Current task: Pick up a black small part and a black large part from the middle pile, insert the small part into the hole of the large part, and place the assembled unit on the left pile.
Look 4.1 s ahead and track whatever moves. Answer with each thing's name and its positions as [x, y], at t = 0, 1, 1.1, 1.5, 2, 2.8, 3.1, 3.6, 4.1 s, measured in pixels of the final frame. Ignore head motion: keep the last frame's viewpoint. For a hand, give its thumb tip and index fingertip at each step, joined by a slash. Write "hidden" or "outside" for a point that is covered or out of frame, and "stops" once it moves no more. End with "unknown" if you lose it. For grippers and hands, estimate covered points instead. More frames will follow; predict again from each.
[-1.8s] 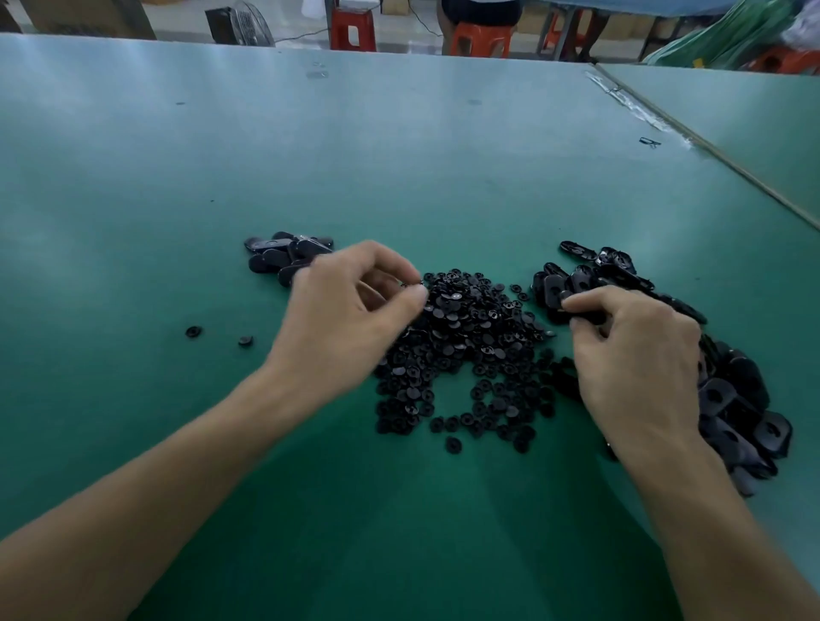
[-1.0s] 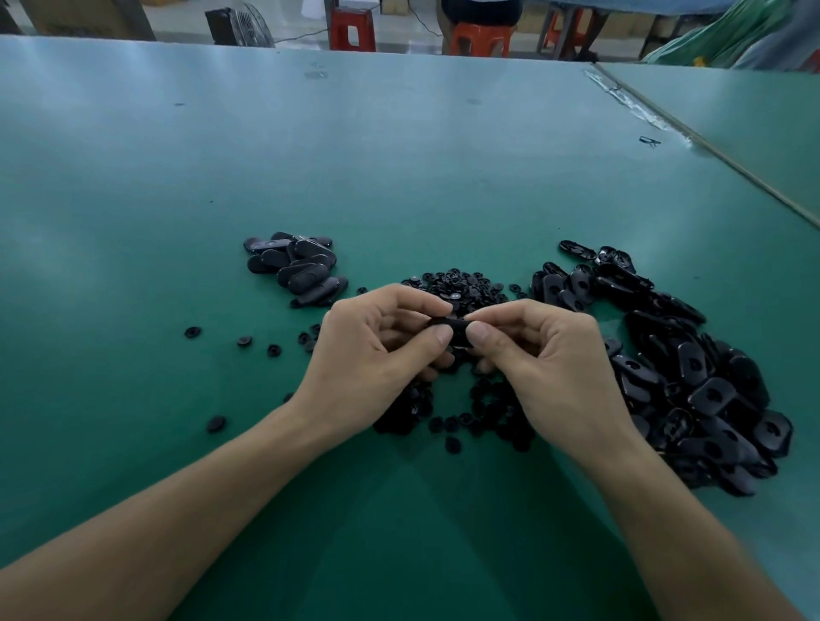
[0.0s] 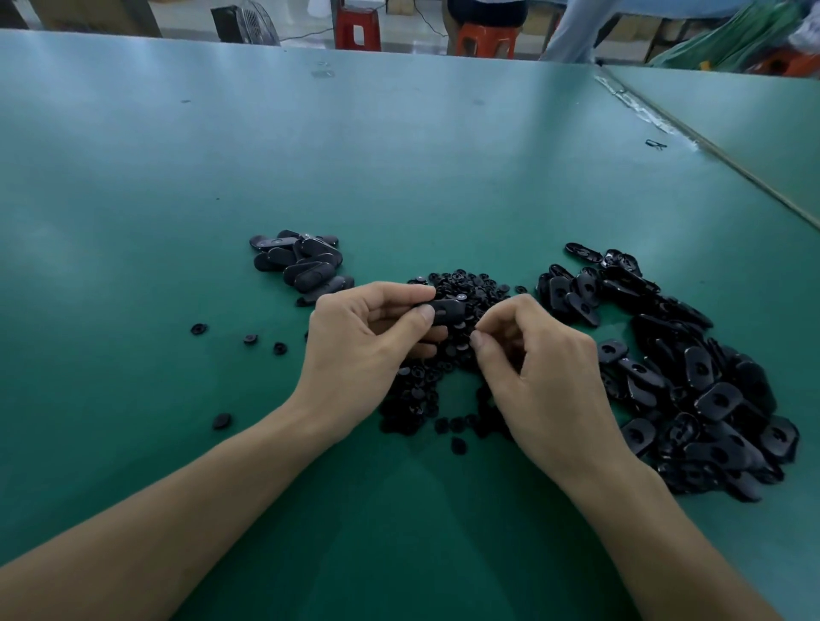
black oval plastic plate: [442, 311] [454, 325] [452, 328] [452, 331] [453, 331] [441, 328] [450, 328] stops
left hand: [428, 311]/[437, 295] [438, 329]/[451, 311] [444, 331]/[456, 311] [454, 338]/[465, 314] [453, 338]/[466, 315] [447, 336]/[455, 319] [453, 335]/[461, 311] stops
right hand: [478, 331]/[480, 336] [465, 333]/[474, 318] [465, 334]/[462, 323] [462, 343]/[456, 334] [461, 341]/[457, 333] [456, 342]/[451, 330] [464, 340]/[453, 318] [463, 339]/[462, 333] [462, 340]/[464, 333]

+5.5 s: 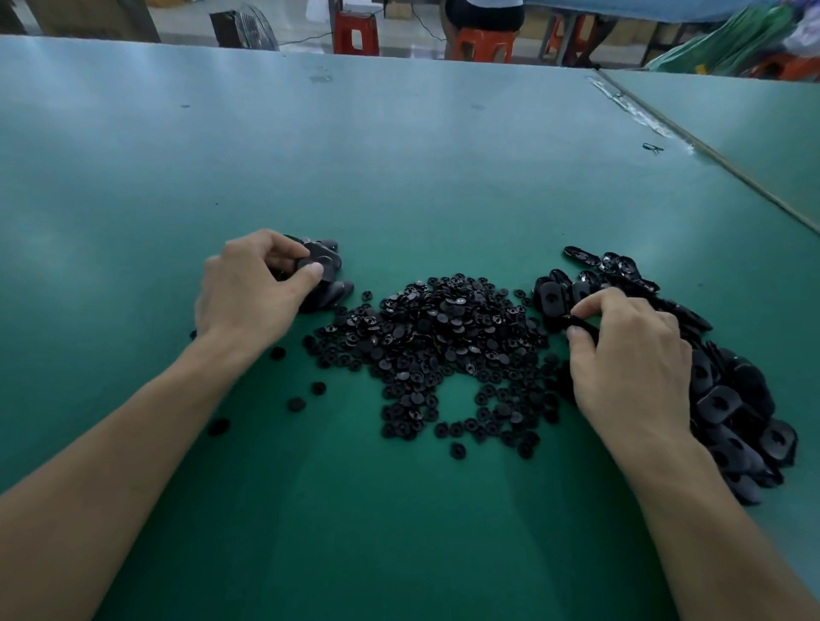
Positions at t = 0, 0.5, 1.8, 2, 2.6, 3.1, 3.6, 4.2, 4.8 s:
black oval plastic plate: [583, 324] [465, 325] [433, 307] [428, 303] [434, 312] [448, 318] [451, 320] [451, 325] [446, 335]
small black round plug: hidden hidden [463, 353] [466, 351] [484, 321] [476, 318] hidden hidden hidden
left hand: [321, 260]/[307, 259] [446, 302]/[443, 297] [439, 313]/[430, 285] [433, 307]/[447, 282] [442, 313]/[437, 298] [439, 318]/[436, 298] [438, 327]/[442, 309] [448, 336]/[450, 312] [456, 348]/[461, 325]
right hand: [573, 330]/[578, 314] [478, 326]/[471, 307] [459, 356]/[467, 343] [465, 353]/[469, 343] [484, 320]/[485, 329] [479, 324]/[473, 311] [466, 330]/[465, 307] [459, 338]/[464, 330] [460, 340]/[455, 334]

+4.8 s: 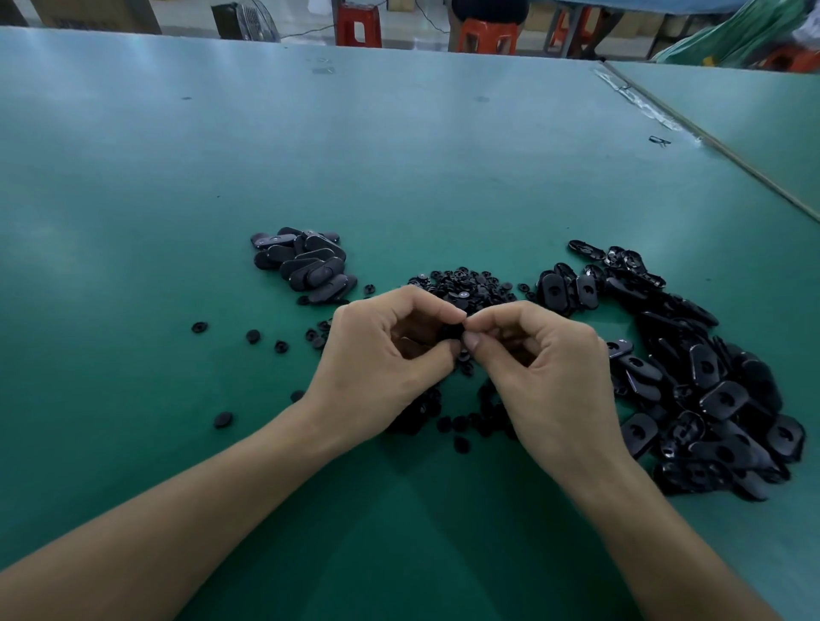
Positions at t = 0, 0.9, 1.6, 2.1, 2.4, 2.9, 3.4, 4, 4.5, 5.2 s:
black oval plastic plate: [452, 330] [450, 325] [457, 322] [458, 327] [455, 330] [369, 259] [327, 266] [342, 275] stops
black oval plastic plate: hidden hidden hidden hidden hidden hidden [559, 314] [558, 317] [560, 323] [462, 330]
left hand: [462, 344]/[467, 320] [458, 334]/[461, 313] [461, 338]/[466, 304] [460, 344]/[461, 316] [455, 336]/[458, 316] [367, 256]/[371, 234] [339, 259]/[337, 242] [459, 331]/[458, 335] [451, 327]/[455, 327] [458, 324]/[459, 308]
right hand: [465, 335]/[461, 330] [471, 331]/[464, 303] [466, 338]/[467, 326] [466, 337]/[465, 332] [480, 321]/[473, 312] [550, 313]/[539, 294] [552, 315]/[564, 285] [559, 320]/[568, 305] [557, 326]/[559, 315] [478, 331]/[473, 308]

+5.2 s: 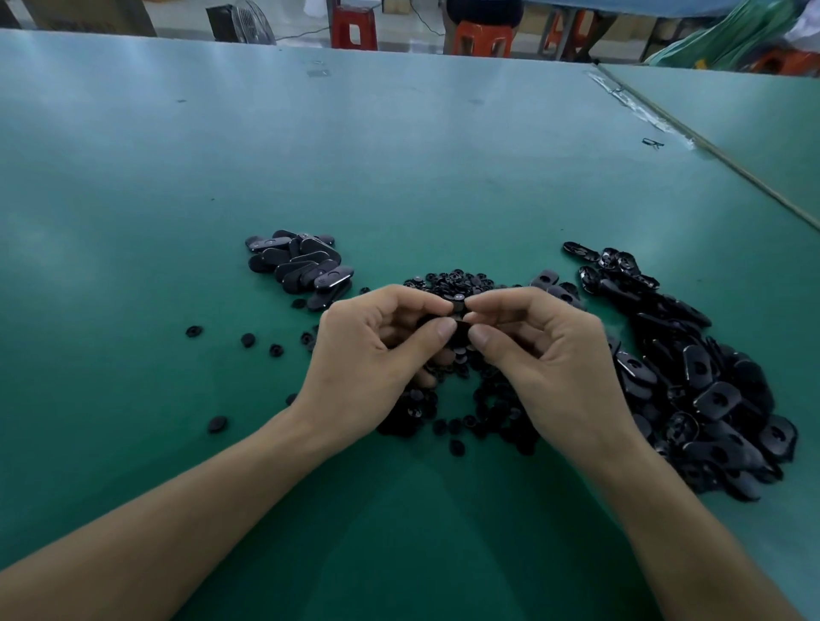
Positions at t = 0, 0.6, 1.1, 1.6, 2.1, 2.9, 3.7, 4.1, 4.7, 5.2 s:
black oval plastic plate: [454, 332] [445, 313] [441, 318] [439, 318] [443, 322] [447, 324] [435, 317] [448, 320] [449, 325] [438, 318]
small black round plug: hidden hidden [455, 356] [472, 329] hidden hidden hidden hidden hidden hidden
left hand: [450, 325]/[451, 309] [429, 310]/[436, 296] [432, 319]/[438, 302] [430, 320]/[439, 300] [438, 326]/[446, 304] [446, 335]/[452, 310] [444, 326]/[447, 310] [452, 329]/[454, 304] [452, 337]/[456, 314] [440, 324]/[439, 306]
right hand: [470, 333]/[464, 310] [460, 349]/[460, 333] [448, 355]/[455, 350] [476, 321]/[478, 333] [463, 327]/[456, 316] [458, 332]/[452, 326] [452, 336]/[438, 317] [459, 334]/[452, 310] [460, 334]/[458, 329] [513, 311]/[498, 286]

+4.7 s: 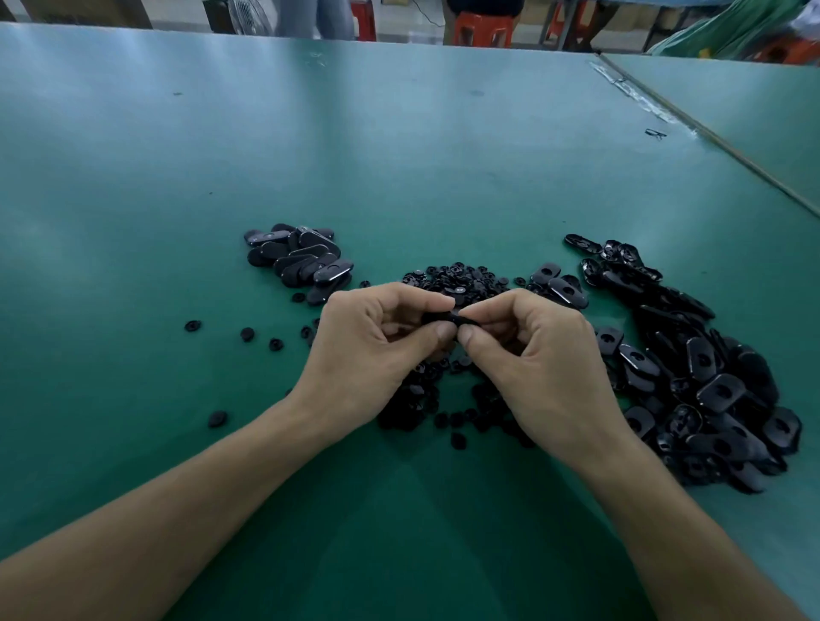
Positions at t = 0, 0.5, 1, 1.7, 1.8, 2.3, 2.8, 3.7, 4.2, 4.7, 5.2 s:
black oval plastic plate: [448, 319] [437, 312] [342, 256] [331, 267] stops
black oval plastic plate: hidden hidden [567, 308] [469, 317] [465, 319] [455, 314] [446, 306] [455, 319] [453, 321] [453, 324] [436, 317]
small black round plug: hidden hidden hidden hidden hidden hidden [462, 348] [479, 317] hidden hidden hidden
left hand: [451, 331]/[455, 307] [440, 317]/[438, 299] [347, 249]/[345, 236] [458, 302]/[460, 299] [455, 313]/[461, 308] [436, 309]/[440, 295] [431, 314]/[437, 291] [438, 326]/[448, 306] [448, 334]/[458, 311] [449, 335]/[458, 313] [447, 325]/[448, 305]
right hand: [460, 327]/[458, 322] [513, 305]/[498, 279] [564, 314]/[558, 298] [473, 322]/[469, 301] [470, 321]/[469, 298] [472, 322]/[470, 307] [463, 346]/[461, 346] [483, 318]/[471, 308] [460, 330]/[459, 323] [461, 330]/[459, 324] [455, 335]/[442, 312]

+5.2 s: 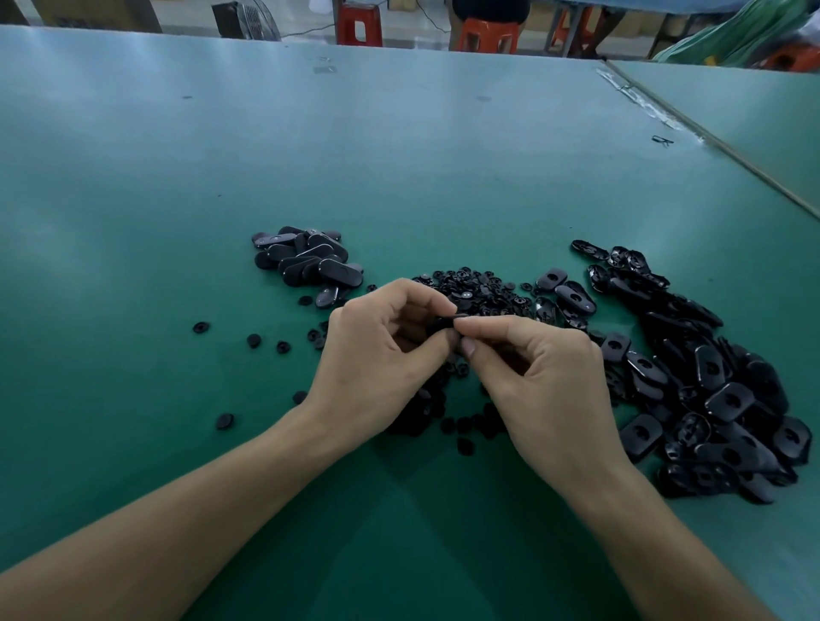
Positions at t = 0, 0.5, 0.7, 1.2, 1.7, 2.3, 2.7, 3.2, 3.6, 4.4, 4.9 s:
black oval plastic plate: [445, 324] [460, 324] [463, 325] [462, 327] [463, 328] [465, 330] [463, 333] [401, 265] [332, 260] stops
black oval plastic plate: hidden hidden hidden hidden hidden hidden hidden [557, 326] [558, 326] [542, 302] [461, 322]
left hand: [456, 332]/[457, 312] [463, 330]/[464, 308] [464, 335]/[464, 309] [467, 338]/[472, 307] [466, 340]/[471, 311] [468, 340]/[473, 317] [465, 343]/[466, 323] [391, 257]/[395, 246] [331, 252]/[324, 252] [466, 328]/[458, 337] [454, 330]/[448, 309]
right hand: [463, 342]/[451, 319] [472, 335]/[468, 301] [472, 339]/[469, 319] [470, 337]/[473, 333] [471, 337]/[470, 338] [474, 337]/[474, 333] [469, 343]/[469, 339] [542, 316]/[542, 300] [552, 323]/[546, 306] [540, 303]/[542, 300] [491, 334]/[490, 293]

